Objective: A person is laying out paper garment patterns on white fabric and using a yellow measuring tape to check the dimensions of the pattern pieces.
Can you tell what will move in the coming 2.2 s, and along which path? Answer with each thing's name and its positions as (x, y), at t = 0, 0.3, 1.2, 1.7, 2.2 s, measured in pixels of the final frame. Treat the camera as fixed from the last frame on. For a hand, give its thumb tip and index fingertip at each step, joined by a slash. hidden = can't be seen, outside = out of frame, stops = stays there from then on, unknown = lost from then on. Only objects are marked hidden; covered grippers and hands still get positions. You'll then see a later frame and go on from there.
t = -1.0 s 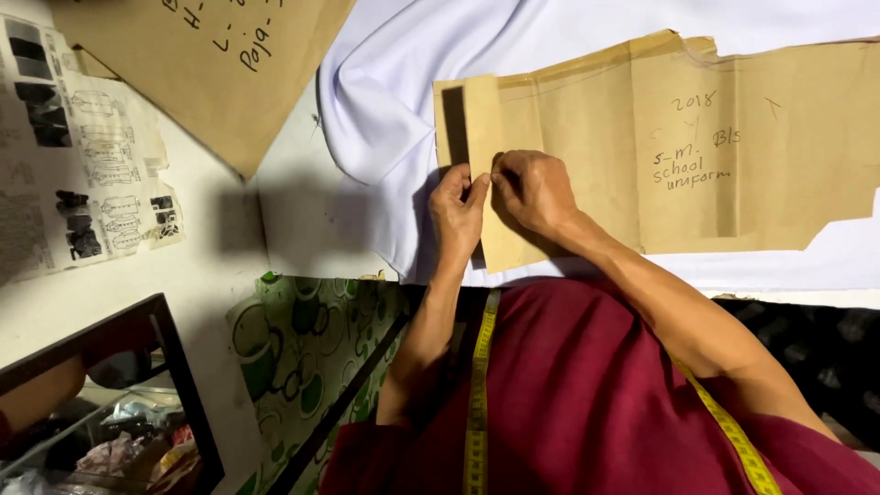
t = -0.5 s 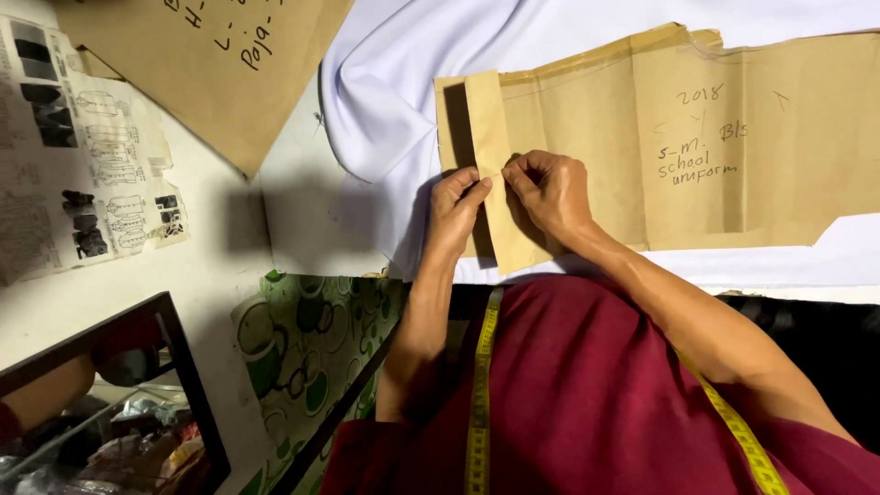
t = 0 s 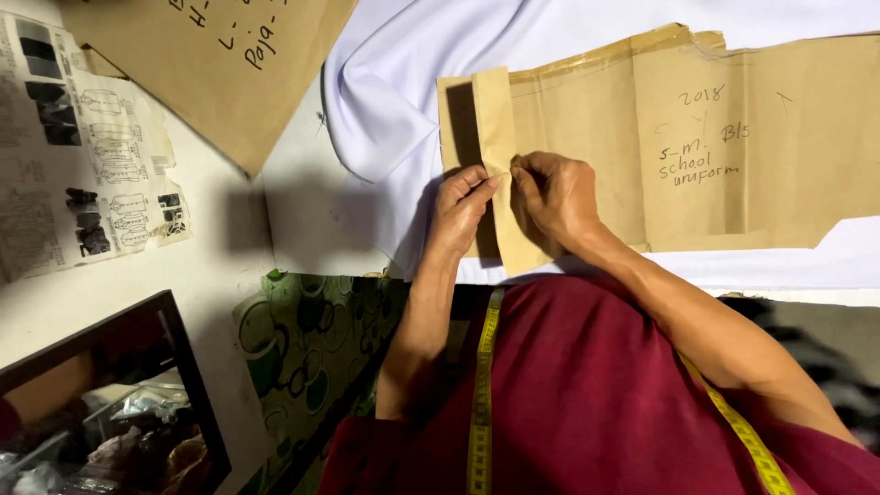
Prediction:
brown paper pattern marked "2018 school uniform": (675, 150) (675, 153) (675, 151) (684, 154) (692, 154)
left hand: (498, 181)/(496, 187) (498, 177)/(497, 183) (513, 170)/(512, 177) (490, 171)/(483, 173) (498, 172)/(467, 189)
right hand: (518, 169)/(515, 174) (522, 170)/(519, 177) (522, 169)/(519, 175) (716, 139)/(712, 134) (792, 106)/(796, 106)

